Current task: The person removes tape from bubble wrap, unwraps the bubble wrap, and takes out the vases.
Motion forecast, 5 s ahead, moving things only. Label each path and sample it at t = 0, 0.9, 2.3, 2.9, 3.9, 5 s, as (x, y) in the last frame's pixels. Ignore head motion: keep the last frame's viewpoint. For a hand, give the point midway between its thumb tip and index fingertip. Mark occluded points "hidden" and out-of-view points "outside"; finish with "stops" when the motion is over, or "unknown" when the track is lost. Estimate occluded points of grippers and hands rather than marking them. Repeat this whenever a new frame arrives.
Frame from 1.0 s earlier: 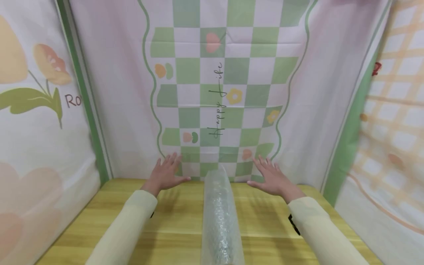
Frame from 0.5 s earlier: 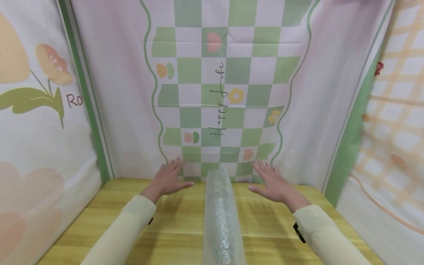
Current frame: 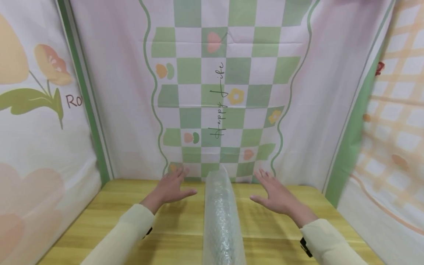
left hand: (201, 179) (206, 195) (217, 205) (222, 204) (221, 208) (221, 209)
right hand: (262, 184) (261, 201) (248, 225) (245, 229) (242, 230) (241, 230)

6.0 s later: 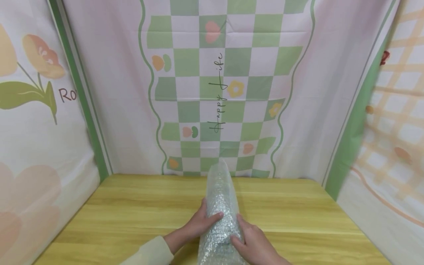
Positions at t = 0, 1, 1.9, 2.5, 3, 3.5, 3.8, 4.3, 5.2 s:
right hand: (242, 223) (242, 222) (244, 210) (241, 200) stops

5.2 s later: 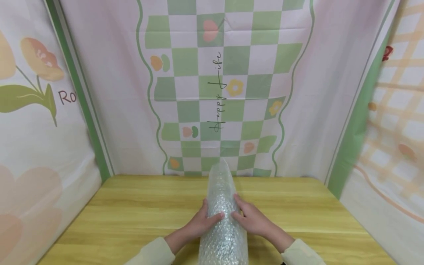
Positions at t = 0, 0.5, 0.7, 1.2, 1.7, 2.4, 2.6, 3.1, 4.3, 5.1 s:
right hand: (242, 202) (243, 201) (242, 201) (243, 201) (243, 199) (240, 191) stops

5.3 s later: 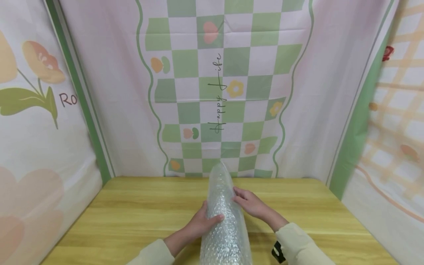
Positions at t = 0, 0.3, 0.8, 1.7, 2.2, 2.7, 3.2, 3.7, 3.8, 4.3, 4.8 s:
right hand: (242, 191) (242, 191) (240, 185) (236, 182) stops

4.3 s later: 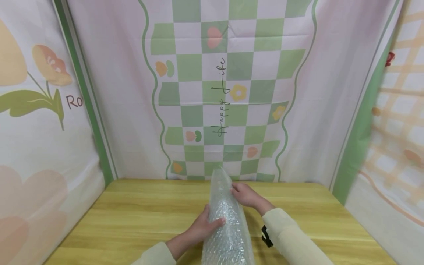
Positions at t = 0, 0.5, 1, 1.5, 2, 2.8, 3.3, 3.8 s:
right hand: (238, 188) (239, 187) (241, 186) (246, 187) (251, 190) (261, 206) (267, 213) (270, 215)

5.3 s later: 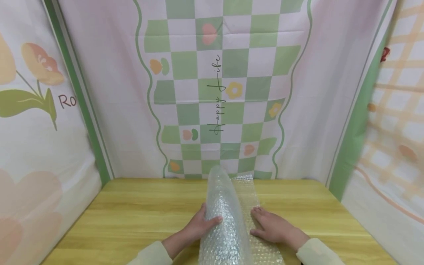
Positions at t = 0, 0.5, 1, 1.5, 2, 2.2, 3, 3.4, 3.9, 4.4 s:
left hand: (221, 209) (222, 209) (221, 209) (221, 208) (221, 206) (222, 203) (230, 202) (228, 204) (225, 202) (218, 203)

